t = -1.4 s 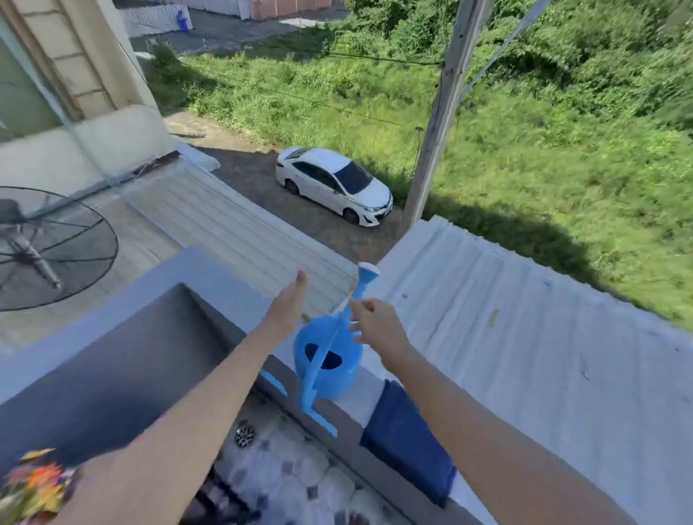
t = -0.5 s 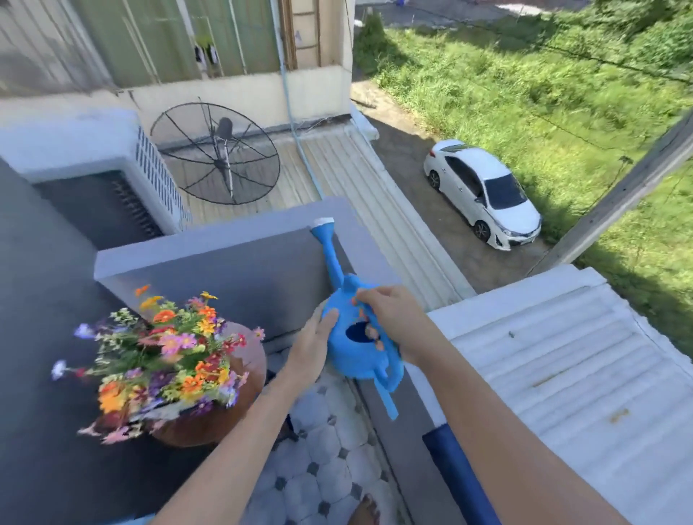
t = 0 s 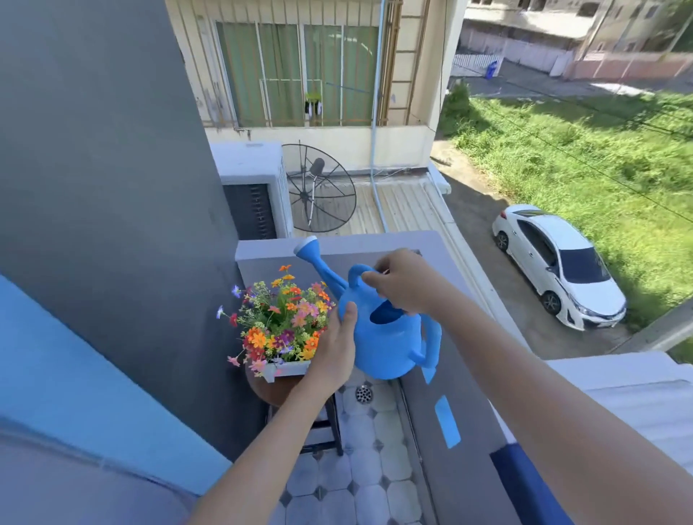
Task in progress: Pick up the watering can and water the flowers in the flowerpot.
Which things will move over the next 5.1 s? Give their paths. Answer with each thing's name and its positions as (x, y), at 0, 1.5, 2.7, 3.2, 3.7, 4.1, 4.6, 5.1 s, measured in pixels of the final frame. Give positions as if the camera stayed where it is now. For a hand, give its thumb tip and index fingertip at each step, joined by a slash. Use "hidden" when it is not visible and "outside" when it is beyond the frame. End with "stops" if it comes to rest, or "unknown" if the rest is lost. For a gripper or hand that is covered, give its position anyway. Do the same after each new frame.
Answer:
blue watering can: (381, 328) (347, 373) (312, 395) (359, 381) (380, 339) (352, 299) (315, 300) (310, 344)
left hand: (354, 301)/(363, 296) (313, 332)/(334, 330) (276, 361)/(293, 349) (326, 343)/(345, 334) (348, 303)/(365, 304) (325, 274)/(348, 277) (286, 276)/(302, 276) (277, 318)/(294, 316)
right hand: (372, 276)/(384, 286) (322, 304)/(336, 313) (281, 329)/(301, 339) (332, 313)/(354, 325) (354, 275)/(371, 286) (327, 248)/(339, 254) (286, 252)/(297, 256) (274, 287)/(285, 293)

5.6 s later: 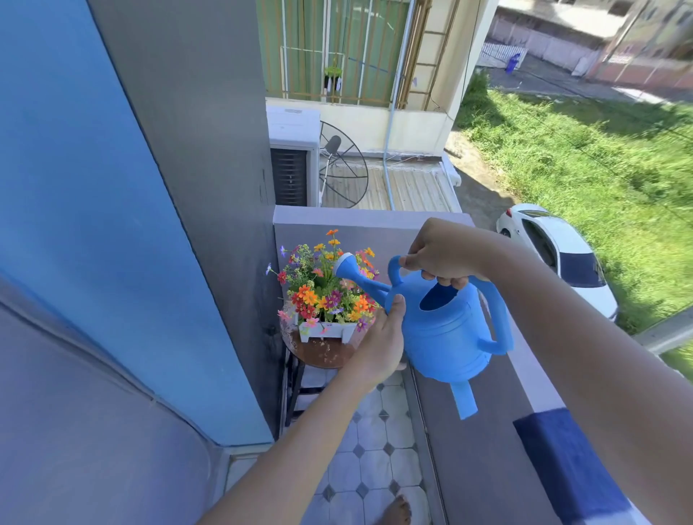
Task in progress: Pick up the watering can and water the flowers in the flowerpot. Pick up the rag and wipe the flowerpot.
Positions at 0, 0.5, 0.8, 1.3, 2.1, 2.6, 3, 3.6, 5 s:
blue watering can: (442, 327) (457, 335) (429, 329) (471, 325) (565, 358) (562, 344) (557, 347) stops
dark blue rag: (568, 465) (568, 465) (568, 465) (568, 465) (568, 465) (568, 465) (568, 465) (567, 463) (408, 348)
left hand: (402, 289)/(403, 294) (419, 302)/(421, 305) (408, 292)/(408, 295) (475, 291)/(472, 296) (564, 323)/(564, 329) (568, 311)/(567, 318) (624, 293)/(617, 291) (584, 435)/(568, 407) (360, 329)/(374, 338)
right hand: (405, 262)/(421, 272) (426, 268)/(440, 283) (429, 266)/(429, 285) (503, 287)/(499, 305) (589, 326)/(582, 331) (592, 318)/(578, 321) (622, 356)/(608, 354) (608, 472)/(612, 463) (416, 333)/(432, 344)

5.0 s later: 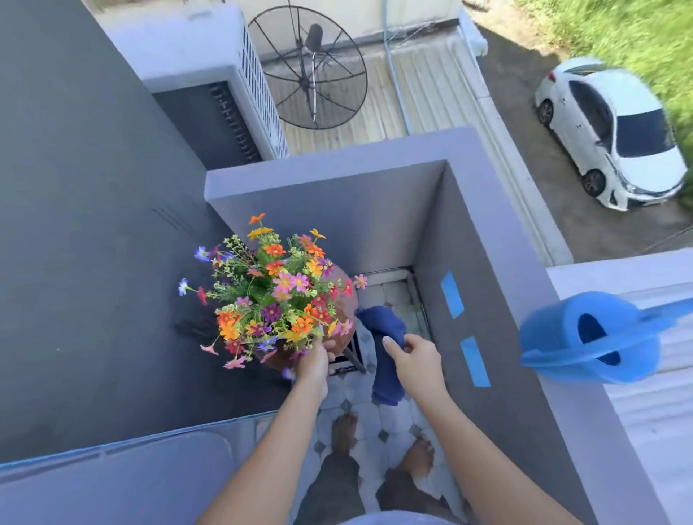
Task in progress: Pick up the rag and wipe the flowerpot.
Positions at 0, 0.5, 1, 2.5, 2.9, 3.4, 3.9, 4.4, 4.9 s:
white flowerpot with colorful flowers: (276, 301) (276, 303) (282, 269) (328, 73) (315, 64) (333, 32) (344, 7) outside (377, 6)
dark blue rag: (384, 349) (373, 345) (372, 334) (423, 172) (424, 145) (402, 197) (506, 99) (480, 131) (596, 40)
left hand: (319, 337)/(338, 345) (324, 339)/(332, 335) (296, 316)/(303, 317) (325, 143)/(340, 147) (330, 122)/(347, 124) (326, 103)/(332, 103) (351, 82)/(358, 86) (364, 45)/(365, 42) (382, 79)/(396, 83)
right hand: (387, 341)/(406, 357) (381, 338)/(397, 356) (383, 326)/(400, 347) (445, 107)/(466, 92) (413, 119)/(430, 84) (385, 231)/(381, 201) (545, 17)/outside (443, 127)/(458, 80) outside

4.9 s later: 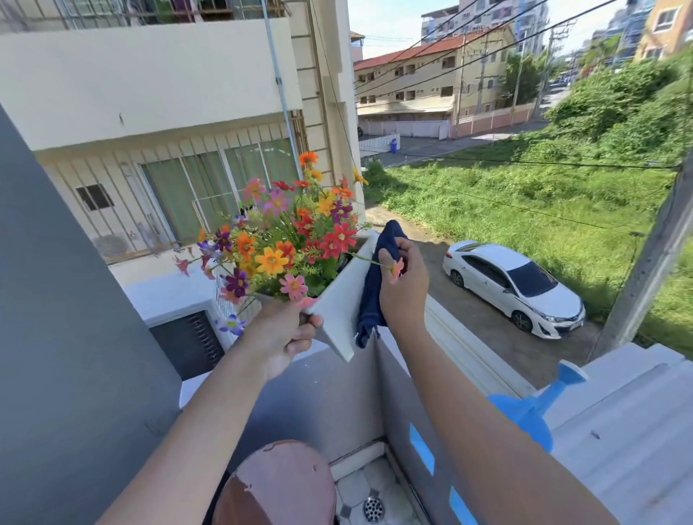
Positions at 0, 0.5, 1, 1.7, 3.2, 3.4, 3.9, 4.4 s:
white flowerpot with colorful flowers: (300, 273) (293, 257) (302, 269) (316, 265) (297, 260) (283, 260) (275, 263) (290, 255)
dark blue rag: (377, 281) (340, 325) (390, 298) (386, 324) (366, 289) (338, 300) (336, 338) (358, 293)
left hand: (304, 307)/(309, 309) (299, 290)/(303, 296) (295, 306)/(296, 314) (270, 279)/(264, 296) (284, 290)/(283, 300) (284, 289)/(281, 295) (283, 291)/(280, 294) (299, 279)/(297, 283)
right hand: (385, 253)/(391, 242) (339, 300)/(342, 286) (384, 246)/(379, 251) (371, 269)/(380, 269) (377, 267)/(382, 240) (344, 261)/(346, 270) (340, 303)/(344, 292) (359, 256)/(363, 245)

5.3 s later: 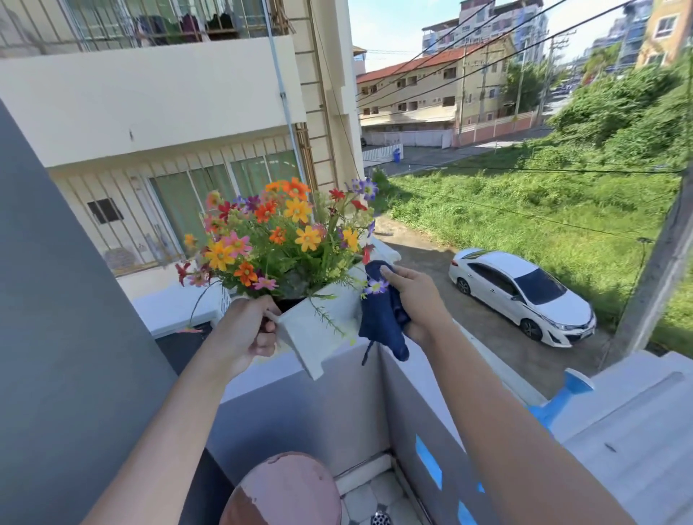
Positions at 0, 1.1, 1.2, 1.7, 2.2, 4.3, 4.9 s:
white flowerpot with colorful flowers: (298, 276) (316, 293) (312, 289) (304, 285) (270, 278) (306, 319) (241, 351)
dark blue rag: (382, 312) (383, 351) (371, 348) (339, 358) (309, 358) (392, 353) (321, 408)
left hand: (277, 314)/(267, 315) (255, 284)/(257, 303) (244, 296)/(248, 316) (312, 319)/(316, 340) (269, 335)/(290, 339) (248, 356)/(256, 360) (215, 400)/(222, 392)
right hand: (382, 272)/(373, 279) (378, 293)/(378, 294) (374, 301)/(381, 295) (344, 306)/(357, 315) (314, 329)/(315, 297) (371, 308)/(364, 310) (310, 384)/(312, 374)

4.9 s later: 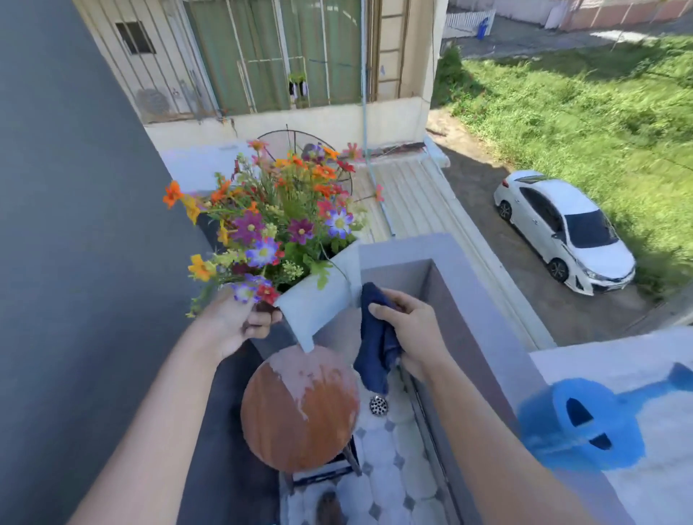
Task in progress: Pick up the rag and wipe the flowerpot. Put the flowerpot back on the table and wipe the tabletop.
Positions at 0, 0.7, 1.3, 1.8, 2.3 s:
white flowerpot with colorful flowers: (292, 254) (237, 251) (234, 259) (243, 268) (249, 275)
dark blue rag: (376, 338) (251, 373) (318, 350) (275, 368) (309, 391)
left hand: (256, 304)/(266, 300) (234, 298)/(243, 295) (231, 300)/(238, 299) (235, 300)/(243, 299) (238, 303)/(249, 303)
right hand: (368, 310)/(369, 296) (255, 388)/(253, 374) (321, 370)/(321, 352) (261, 383)/(269, 373) (311, 416)/(307, 396)

